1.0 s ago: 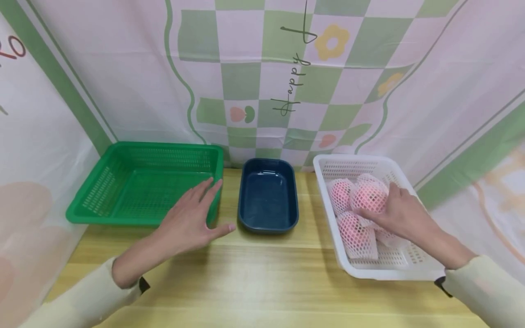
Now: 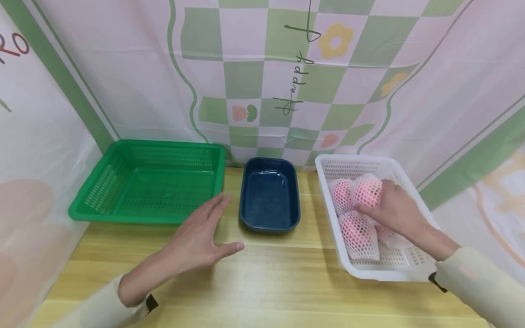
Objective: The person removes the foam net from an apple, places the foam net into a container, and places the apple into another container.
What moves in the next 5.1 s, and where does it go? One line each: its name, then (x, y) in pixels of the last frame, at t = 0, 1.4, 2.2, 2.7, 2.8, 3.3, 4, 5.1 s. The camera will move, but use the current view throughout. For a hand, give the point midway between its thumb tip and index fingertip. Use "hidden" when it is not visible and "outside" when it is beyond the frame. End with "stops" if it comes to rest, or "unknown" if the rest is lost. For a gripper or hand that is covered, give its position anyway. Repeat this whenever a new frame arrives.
red apple: (368, 192) (292, 234) (270, 262) (266, 265) (266, 265) (265, 265) (261, 266) (253, 258)
white foam net: (367, 192) (289, 232) (266, 261) (264, 264) (263, 264) (263, 264) (262, 266) (264, 261)
left hand: (247, 218) (254, 241) (253, 247) (257, 256) (259, 257) (265, 264) (268, 266) (260, 258)
right hand: (381, 196) (305, 233) (283, 262) (279, 263) (279, 263) (278, 263) (273, 264) (284, 263)

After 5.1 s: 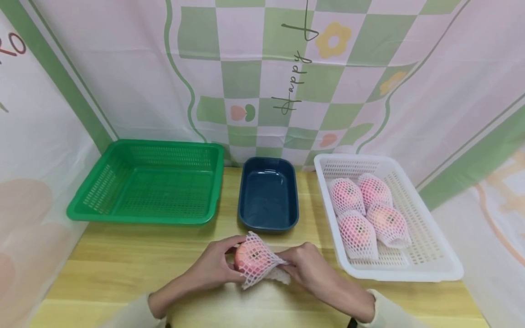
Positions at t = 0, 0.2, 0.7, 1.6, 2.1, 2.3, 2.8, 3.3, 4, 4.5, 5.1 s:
red apple: (251, 258) (248, 258) (242, 257) (230, 249) (216, 229) (208, 219) (187, 185) (163, 161) (137, 147) (138, 150) (141, 154)
white foam net: (262, 261) (265, 260) (277, 252) (278, 187) (272, 171) (269, 170) (270, 176) (274, 175) stops
left hand: (258, 258) (259, 258) (257, 258) (244, 249) (229, 230) (222, 218) (199, 183) (174, 158) (147, 143) (146, 145) (151, 150)
right hand: (281, 263) (288, 261) (304, 252) (311, 188) (304, 167) (298, 165) (291, 171) (301, 162) (344, 173) (368, 203) (375, 225)

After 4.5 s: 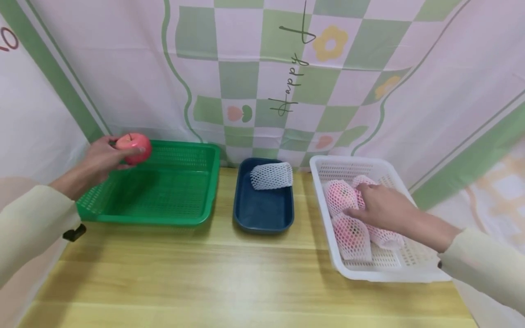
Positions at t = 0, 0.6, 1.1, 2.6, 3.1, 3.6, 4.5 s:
red apple: (133, 149) (137, 153) (137, 158) hidden (140, 174) stops
red apple: (351, 234) (351, 234) (351, 234) (344, 226) (345, 225) (352, 222) (329, 211)
white foam net: (352, 238) (352, 238) (352, 238) (344, 230) (346, 230) (352, 225) (327, 210)
left hand: (141, 144) (146, 149) (148, 157) unknown
right hand: (363, 205) (369, 226) (369, 241) (357, 236) (361, 232) (370, 223) (342, 213)

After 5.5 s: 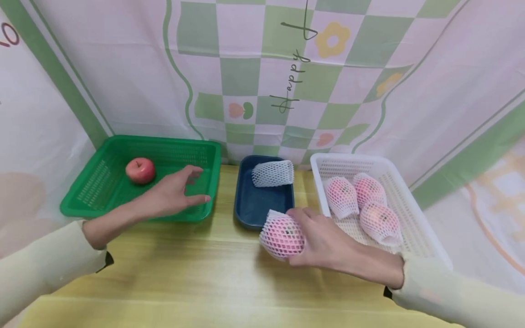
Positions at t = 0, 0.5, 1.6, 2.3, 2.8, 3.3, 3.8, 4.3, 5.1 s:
red apple: (284, 238) (272, 252) (265, 259) (265, 259) (263, 259) (259, 257) (258, 256) (254, 254) (245, 253)
white foam net: (282, 235) (271, 251) (264, 258) (264, 259) (263, 258) (263, 257) (264, 257) (271, 256) (284, 238)
left hand: (217, 183) (237, 210) (254, 252) (264, 257) (268, 259) (269, 259) (266, 256) (269, 254) (260, 253)
right hand: (298, 235) (288, 252) (281, 259) (280, 260) (277, 259) (278, 257) (278, 256) (287, 252) (299, 232)

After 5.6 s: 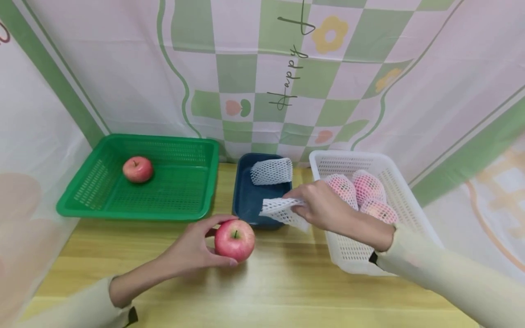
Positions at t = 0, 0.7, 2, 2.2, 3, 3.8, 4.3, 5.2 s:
red apple: (235, 241) (211, 203) (173, 159) (171, 161) (168, 161) (168, 168) stops
white foam net: (284, 211) (274, 193) (271, 192) (271, 193) (266, 209) stops
left hand: (249, 239) (223, 201) (184, 155) (182, 157) (177, 158) (181, 170) stops
right hand: (298, 205) (289, 186) (286, 183) (290, 182) (344, 177) (398, 202) (399, 222) (384, 224)

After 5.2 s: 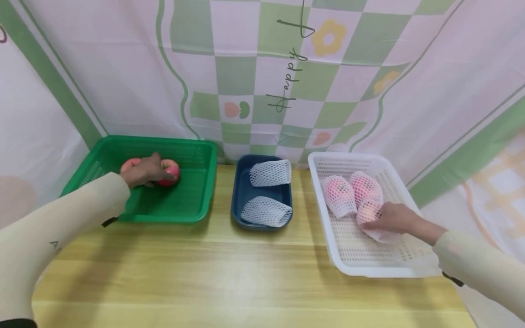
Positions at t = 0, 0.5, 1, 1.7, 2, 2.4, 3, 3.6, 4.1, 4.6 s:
apple in white foam net: (373, 219) (372, 218) (374, 221) (368, 202) (360, 193) (338, 191) (314, 195) (290, 217) (277, 233) (272, 247)
left hand: (179, 171) (177, 166) (176, 165) (170, 161) (174, 159) (188, 161) (207, 172) (224, 189) (245, 213) (251, 231)
right hand: (382, 225) (382, 227) (387, 231) (382, 213) (373, 203) (354, 200) (329, 202) (306, 218) (295, 234) (289, 249)

